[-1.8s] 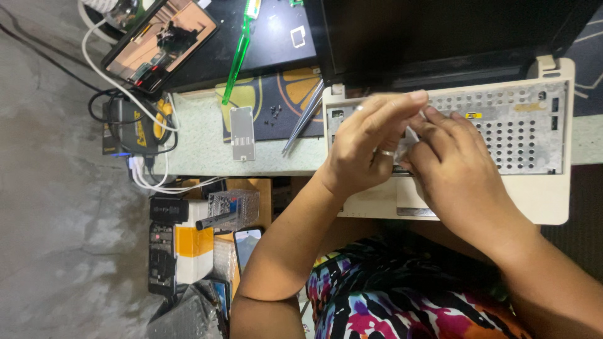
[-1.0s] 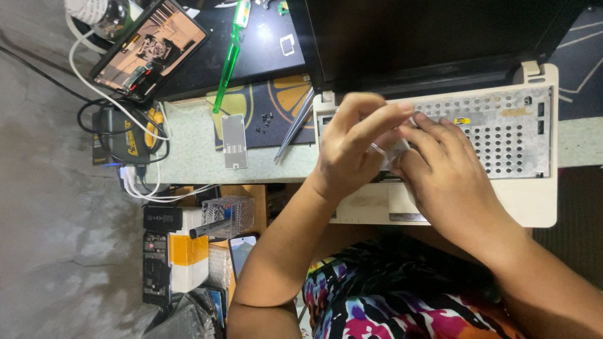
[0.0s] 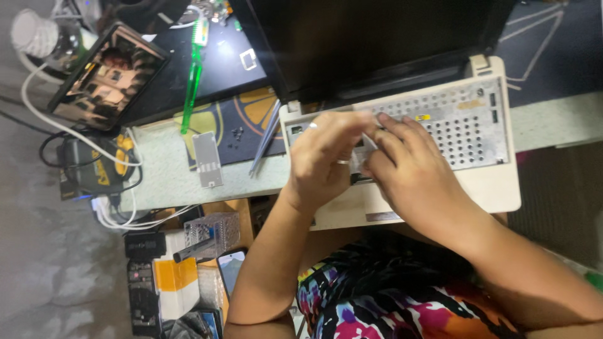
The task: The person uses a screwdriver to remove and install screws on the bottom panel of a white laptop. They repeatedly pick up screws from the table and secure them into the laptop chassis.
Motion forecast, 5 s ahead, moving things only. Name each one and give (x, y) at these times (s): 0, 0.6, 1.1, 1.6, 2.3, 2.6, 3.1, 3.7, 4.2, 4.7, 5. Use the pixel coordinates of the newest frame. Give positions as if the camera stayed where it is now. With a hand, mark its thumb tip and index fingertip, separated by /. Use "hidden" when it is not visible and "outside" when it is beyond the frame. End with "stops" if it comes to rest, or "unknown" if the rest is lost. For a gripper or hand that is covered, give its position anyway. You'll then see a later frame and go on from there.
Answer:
silver precision screwdriver with red cap: hidden (350, 142) (360, 135) (362, 124) (327, 156) (308, 174) (385, 201) (395, 206) (402, 207) (393, 207) (353, 209)
left hand: (361, 128)/(362, 108) (360, 129)/(357, 115) (372, 138)/(370, 129) (377, 142)/(359, 123) (361, 135)/(351, 126) (318, 188)/(261, 186) (397, 196)/(344, 221) (414, 191)/(369, 224) (411, 225)/(388, 241) (406, 204)/(366, 239) (366, 204)/(306, 239)
right hand: (370, 171)/(374, 160) (372, 168)/(369, 150) (372, 174)/(370, 155) (371, 170)/(370, 157) (377, 175)/(383, 172) (460, 128)/(452, 128) (441, 134)/(421, 141) (441, 137)/(426, 146) (445, 130)/(420, 141) (445, 125)/(413, 138) (465, 127)/(427, 125)

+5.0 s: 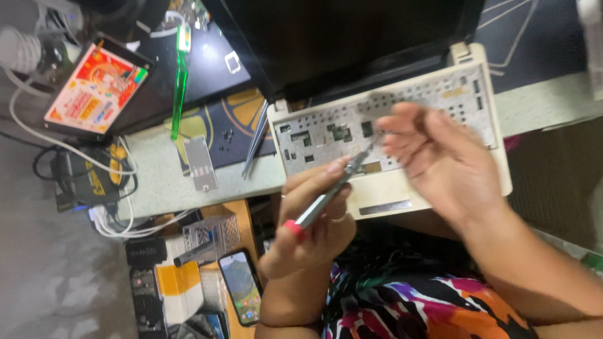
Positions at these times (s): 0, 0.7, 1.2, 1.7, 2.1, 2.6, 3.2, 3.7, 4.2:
silver precision screwdriver with red cap: (330, 193) (267, 215) stops
left hand: (345, 190)/(284, 221) (286, 212)/(224, 228) (282, 218)/(228, 232) (285, 215)/(228, 232) (288, 211)/(232, 225) stops
right hand: (436, 112)/(402, 114) (401, 210)/(374, 189) (411, 215)/(378, 191) (350, 241)/(333, 191) (359, 233)/(335, 192) (364, 213)/(356, 177) (336, 196)/(331, 185) (343, 201)/(328, 189) (349, 204)/(329, 192)

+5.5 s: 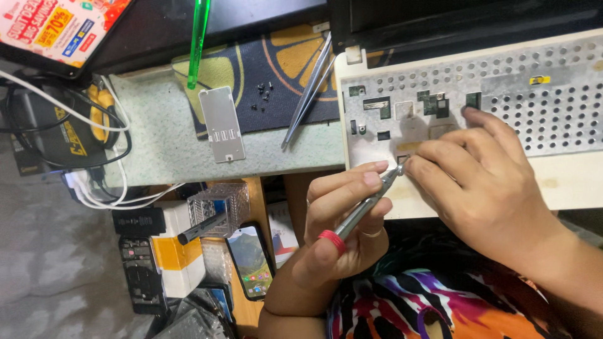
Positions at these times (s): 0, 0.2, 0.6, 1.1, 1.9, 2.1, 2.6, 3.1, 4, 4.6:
silver precision screwdriver with red cap: (364, 206) (362, 205) (366, 206) (366, 204) (380, 210) (379, 208) (388, 226) (352, 223) (321, 195) (291, 199)
left hand: (385, 197)/(332, 232) (383, 195)/(330, 230) (383, 194)/(333, 227) (377, 192)/(334, 225) (389, 201)/(359, 228) (387, 199)/(357, 225) (401, 216)/(370, 247) (369, 213)/(320, 259) (335, 198)/(263, 214) (302, 199)/(228, 226)
right hand: (415, 176)/(413, 159) (421, 182)/(411, 161) (417, 178)/(414, 161) (413, 196)/(408, 170) (468, 222)/(484, 165) (467, 222)/(478, 166) (475, 180)/(479, 169) (492, 208)/(475, 161) (475, 196)/(486, 158) (482, 216)/(468, 151)

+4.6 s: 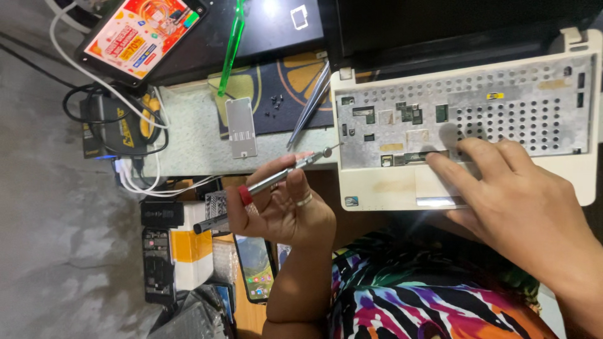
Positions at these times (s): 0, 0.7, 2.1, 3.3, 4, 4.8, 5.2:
silver precision screwdriver with red cap: (285, 173) (319, 158) (325, 149) (344, 160) (344, 155) stops
left hand: (294, 175)/(235, 187) (332, 154)/(282, 165) (338, 149)/(304, 148) (353, 165)/(296, 158) (353, 160)/(294, 146) (354, 161)/(293, 145) (361, 157)/(293, 140)
right hand: (454, 215)/(438, 156) (450, 217)/(423, 147) (454, 213)/(420, 148) (405, 161)/(410, 156) (403, 166)/(404, 159) (406, 165)/(405, 160) (408, 163)/(411, 156)

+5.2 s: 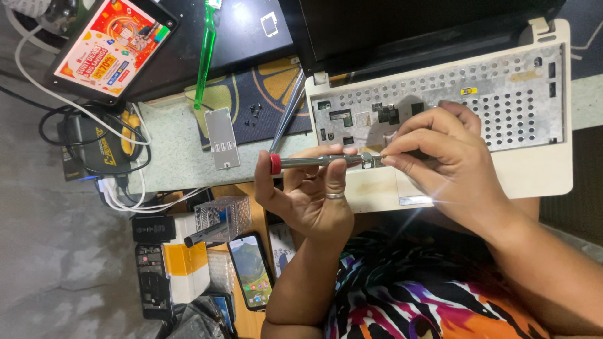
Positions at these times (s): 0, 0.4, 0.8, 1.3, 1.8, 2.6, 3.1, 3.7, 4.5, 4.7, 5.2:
silver precision screwdriver with red cap: (318, 161) (318, 162) (270, 160) (289, 106) (297, 98) (297, 99) (300, 99) (301, 101) (315, 99) stops
left hand: (338, 165)/(265, 154) (338, 168)/(265, 158) (297, 159)/(222, 164) (309, 109)/(252, 90) (318, 105)/(267, 84) (318, 105)/(269, 84) (319, 106)/(274, 82) (322, 108)/(282, 87) (329, 101)/(308, 82) (328, 99)/(307, 84) (338, 103)/(313, 91)
right hand: (388, 165)/(390, 158) (387, 166)/(387, 147) (355, 187)/(346, 132) (351, 195)/(347, 136) (348, 193)/(347, 136) stops

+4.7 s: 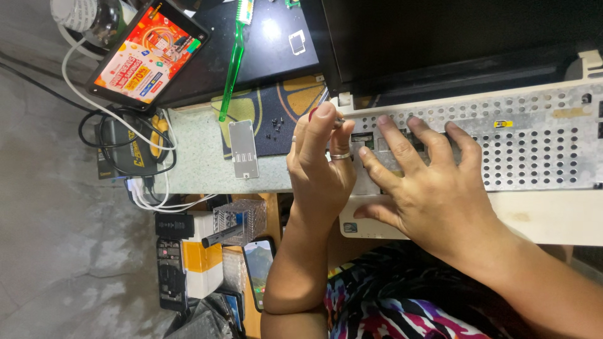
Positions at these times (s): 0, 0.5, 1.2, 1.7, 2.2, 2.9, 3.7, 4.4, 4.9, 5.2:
silver precision screwdriver with red cap: (334, 121) (337, 122) (340, 114) (335, 121) (322, 161) (332, 160) (335, 161) (336, 155) (342, 156) (345, 157)
left hand: (346, 121)/(326, 109) (356, 127)/(332, 118) (348, 138)/(347, 112) (359, 120)/(329, 101) (340, 159)/(307, 144) (350, 158)/(322, 154) (352, 159)/(329, 154) (343, 164)/(328, 148) (344, 155)/(333, 145) (346, 164)/(342, 155)

